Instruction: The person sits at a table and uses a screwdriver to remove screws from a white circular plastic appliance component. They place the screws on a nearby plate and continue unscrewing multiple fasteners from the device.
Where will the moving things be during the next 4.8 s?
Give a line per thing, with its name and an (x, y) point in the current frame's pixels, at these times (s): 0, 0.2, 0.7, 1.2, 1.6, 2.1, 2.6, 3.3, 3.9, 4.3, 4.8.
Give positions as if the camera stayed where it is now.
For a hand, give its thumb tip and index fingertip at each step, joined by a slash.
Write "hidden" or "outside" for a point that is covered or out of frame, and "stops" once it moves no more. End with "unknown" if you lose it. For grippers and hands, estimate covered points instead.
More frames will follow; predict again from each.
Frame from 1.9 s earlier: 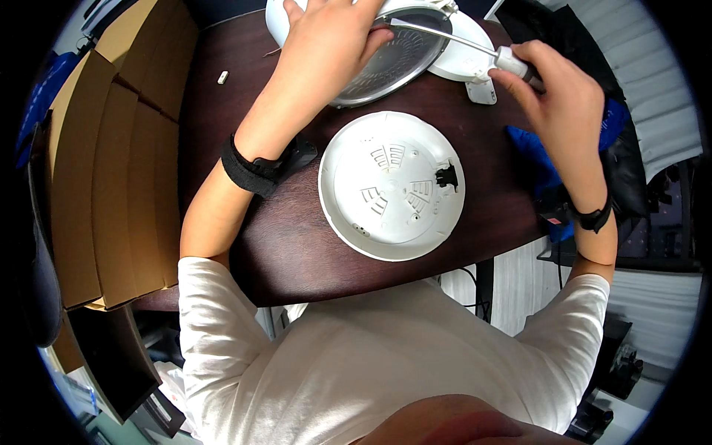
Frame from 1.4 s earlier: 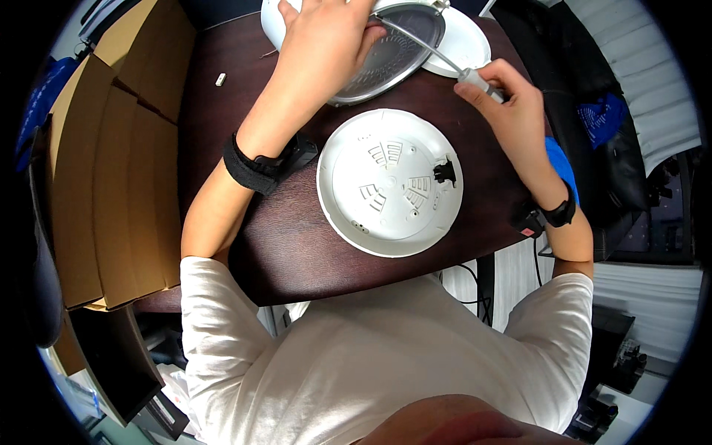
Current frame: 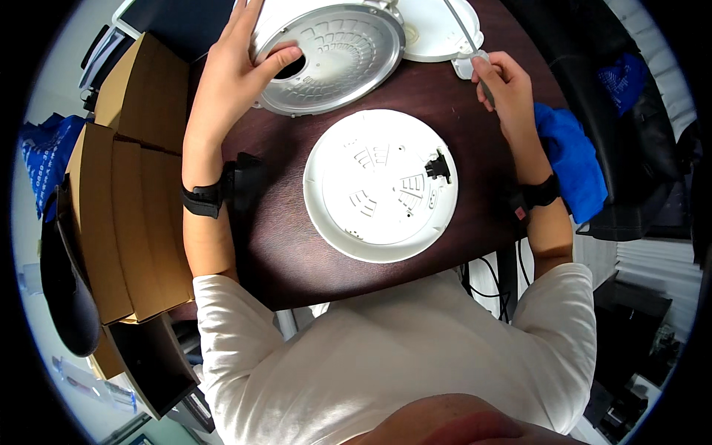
white rice cooker body with metal plate: (323, 40) (315, 42) (326, 50) (325, 46) (280, 59) (276, 55) (293, 46) stops
screwdriver with gray and white handle: (475, 49) (474, 50) (472, 49) (473, 51) (471, 49) (466, 53) (458, 64) (452, 45) (443, 55) (414, 82) (413, 88)
left hand: (301, 56)/outside (283, 60)/(262, 0) (302, 68)/(267, 2) (298, 73)/(250, 29) (251, 76)/(220, 30) (261, 64)/(223, 18) (287, 32)/outside (320, 25)/outside (328, 24)/outside (328, 21)/outside (338, 22)/outside
right hand: (470, 59)/(471, 67) (470, 61)/(471, 68) (468, 61)/(469, 67) (471, 62)/(470, 70) (469, 63)/(469, 69) (464, 68)/(468, 73) (457, 84)/(468, 76) (452, 67)/(474, 47) (440, 78)/(462, 72) (416, 87)/(412, 118) (434, 75)/(403, 120)

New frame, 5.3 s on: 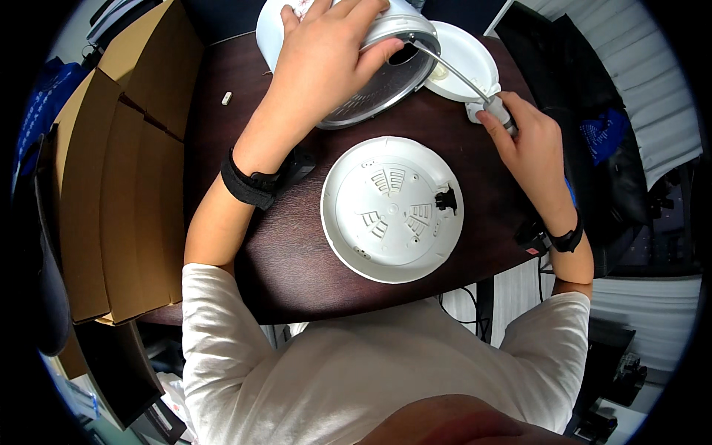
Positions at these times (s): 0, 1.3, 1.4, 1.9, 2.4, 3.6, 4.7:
screwdriver with gray and white handle: (484, 98) (457, 107) (446, 115) (484, 104) (492, 86) (505, 68) (468, 113)
right hand: (477, 116)/(495, 101) (460, 111)/(445, 132) (459, 109)/(428, 135) (479, 122)/(486, 116) (488, 104)/(503, 84) (508, 88)/(524, 62) (470, 124)/(462, 144)

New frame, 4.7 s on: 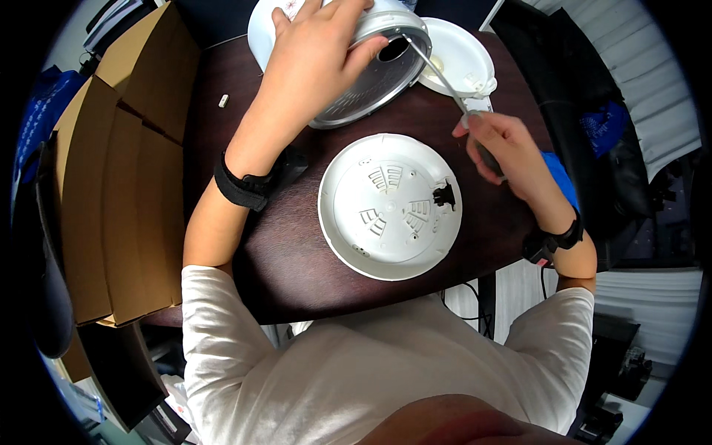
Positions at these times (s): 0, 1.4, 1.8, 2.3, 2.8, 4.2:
screwdriver with gray and white handle: (463, 108) (477, 87) (442, 120) (481, 93) (491, 77) (471, 82)
right hand: (466, 119)/(458, 139) (470, 104)/(484, 104) (458, 110)/(421, 149) (476, 113)/(492, 101) (486, 96)/(503, 75) (464, 99)/(471, 105)

